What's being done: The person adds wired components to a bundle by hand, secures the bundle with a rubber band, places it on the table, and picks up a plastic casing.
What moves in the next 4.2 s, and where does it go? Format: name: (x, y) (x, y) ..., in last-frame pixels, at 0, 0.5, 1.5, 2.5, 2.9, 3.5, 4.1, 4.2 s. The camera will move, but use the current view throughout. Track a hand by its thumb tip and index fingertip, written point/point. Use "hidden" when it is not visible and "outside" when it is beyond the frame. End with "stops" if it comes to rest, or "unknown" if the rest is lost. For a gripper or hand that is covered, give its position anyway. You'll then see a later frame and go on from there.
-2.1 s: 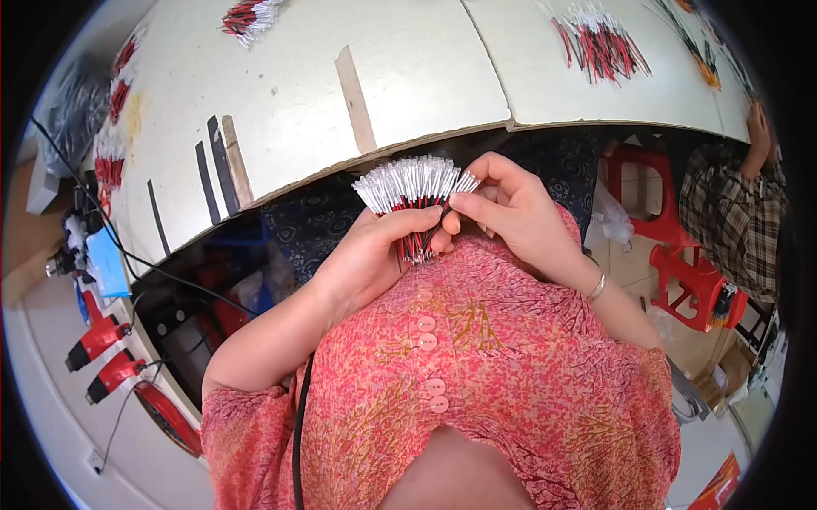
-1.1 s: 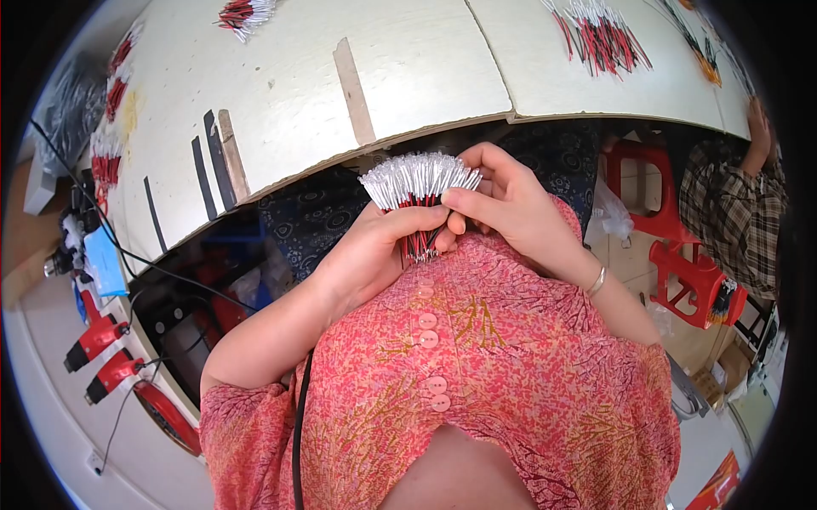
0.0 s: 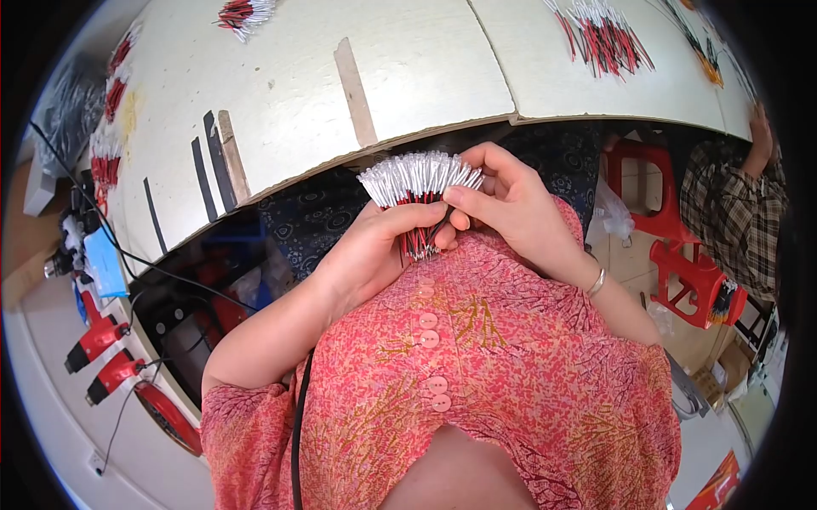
right hand: (449, 191)/(449, 176) (446, 184)/(447, 168) (436, 184)/(442, 169) (431, 186)/(440, 164) (432, 182)/(438, 165) (437, 188)/(435, 164) stops

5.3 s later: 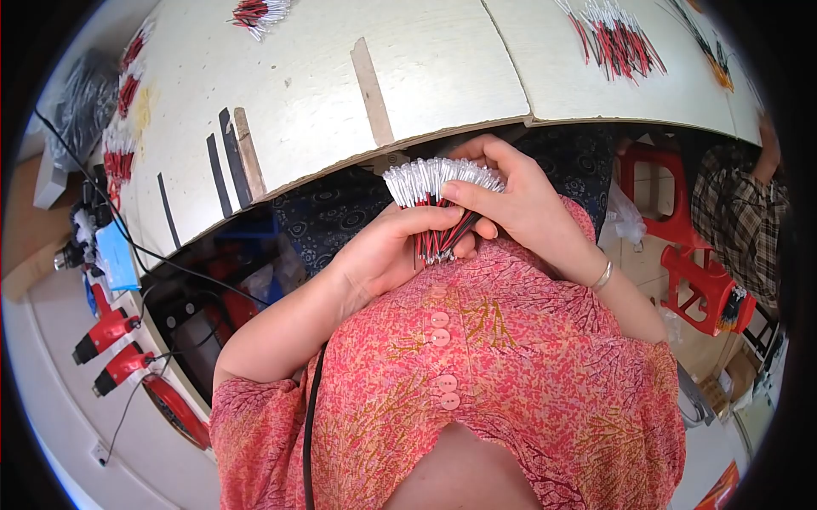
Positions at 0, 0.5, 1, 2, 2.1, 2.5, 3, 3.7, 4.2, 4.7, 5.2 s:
left hand: (452, 208)/(478, 209) (458, 212)/(481, 203) (459, 209)/(482, 201) (465, 218)/(482, 207) stops
right hand: (446, 188)/(455, 161) (436, 188)/(448, 168) (446, 185)/(453, 164) (440, 189)/(440, 163) (444, 186)/(439, 162) (447, 187)/(437, 162) (441, 189)/(439, 157) (438, 193)/(428, 165) (438, 185)/(426, 168) (429, 194)/(420, 172) (441, 181)/(423, 172)

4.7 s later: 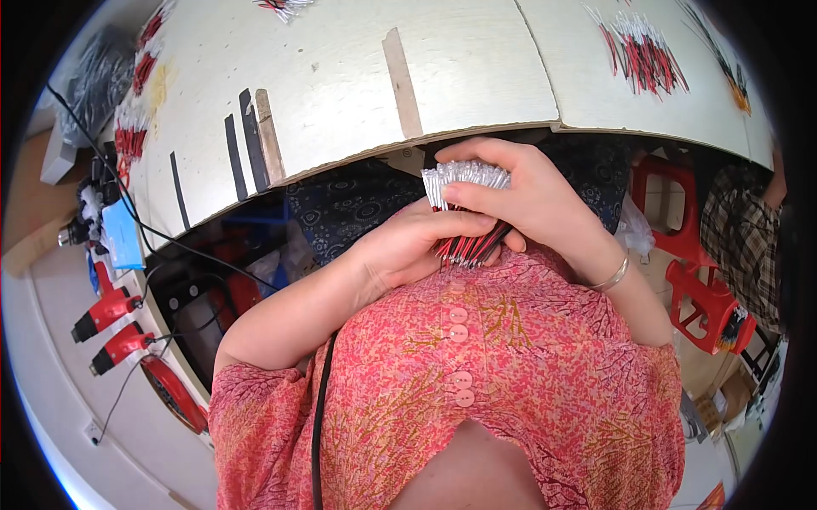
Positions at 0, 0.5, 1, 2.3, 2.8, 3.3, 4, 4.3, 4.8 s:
left hand: (492, 219)/(512, 213) (490, 215)/(513, 209) (491, 220)/(513, 219) (502, 230)/(512, 227) (509, 235)/(514, 230) (514, 243)/(518, 240) (518, 240)/(520, 239) (518, 226)/(523, 223) (519, 244)/(520, 238)
right hand: (454, 191)/(445, 168) (466, 179)/(448, 168) (452, 200)/(449, 175) (472, 144)/(442, 157) (469, 159)/(443, 163) (480, 196)/(475, 164) (482, 202)/(476, 182) (482, 207)/(480, 197) (513, 195)/(514, 186)

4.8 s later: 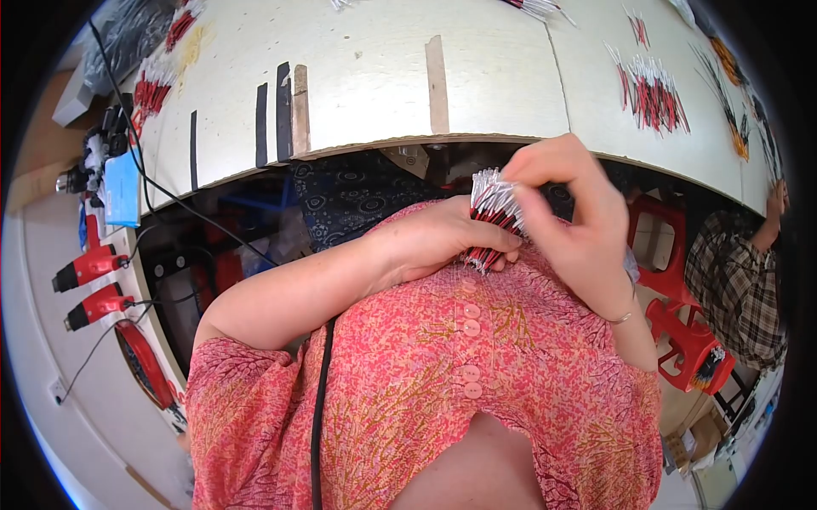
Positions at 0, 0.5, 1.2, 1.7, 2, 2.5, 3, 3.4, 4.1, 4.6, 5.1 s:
single red wire with white tip: (502, 204) (604, 148) hidden hidden hidden hidden hidden hidden hidden hidden hidden
left hand: (522, 245)/(522, 240) (519, 242)/(516, 245) (515, 236)/(514, 237) (516, 219)/(515, 224) (514, 233)/(514, 232) (516, 242)/(516, 241) (512, 232)/(515, 231) (513, 195)/(517, 161) (512, 230)/(464, 163) (499, 223)/(491, 206) (517, 243)/(520, 225)
right hand: (524, 196)/(528, 186) (641, 124)/(633, 111) (677, 74)/(673, 58) (537, 222)/(530, 212) (562, 195)/(539, 160) (519, 236)/(487, 168) (537, 207)/(534, 178) (498, 200)/(500, 160) (524, 192)/(496, 175) (503, 206)/(476, 191) (494, 203)/(467, 196)

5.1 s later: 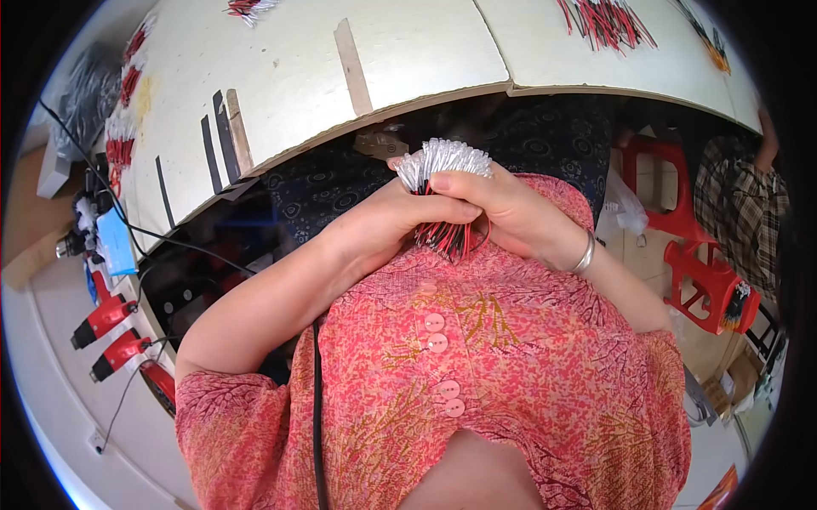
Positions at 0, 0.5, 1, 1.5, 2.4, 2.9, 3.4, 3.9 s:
left hand: (478, 209)/(482, 188) (480, 204)/(481, 193) (458, 185)/(466, 188) (462, 185)/(469, 185) (459, 181)/(465, 186) (457, 176)/(466, 184) (461, 184)/(469, 188) (462, 189)/(470, 187)
right hand: (439, 170)/(414, 171) (429, 153)/(418, 167) (475, 145)/(458, 155) (465, 163)/(468, 150) (480, 149)/(461, 120) (526, 110)/(453, 108) (514, 129)/(441, 125) (447, 175)/(437, 148)

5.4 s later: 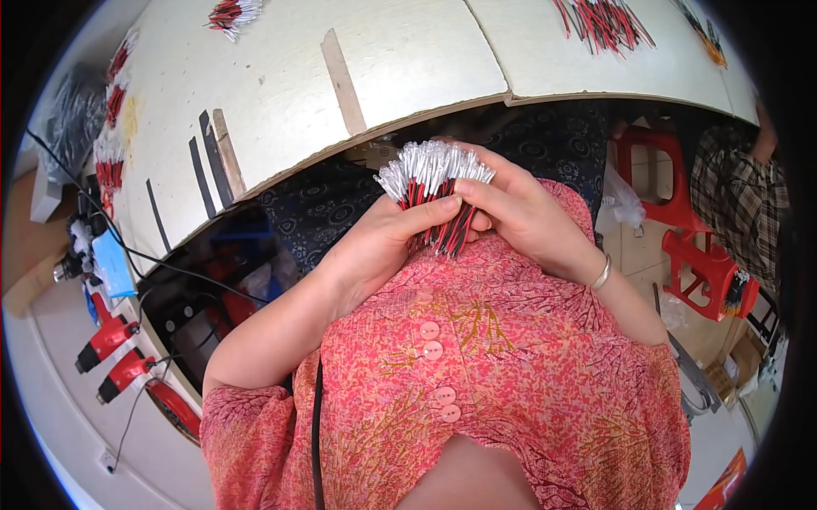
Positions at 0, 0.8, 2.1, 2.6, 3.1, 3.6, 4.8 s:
left hand: (458, 196)/(472, 194) (464, 201)/(474, 198) (464, 208)/(472, 201) (470, 208)/(476, 204) (466, 208)/(476, 200) (471, 211)/(478, 204) (465, 203)/(473, 197)
right hand: (460, 181)/(438, 152) (445, 181)/(436, 151) (452, 180)/(440, 144) (482, 171)/(473, 149) (474, 172)/(471, 150) (492, 165)/(496, 159) (506, 181)/(516, 139)

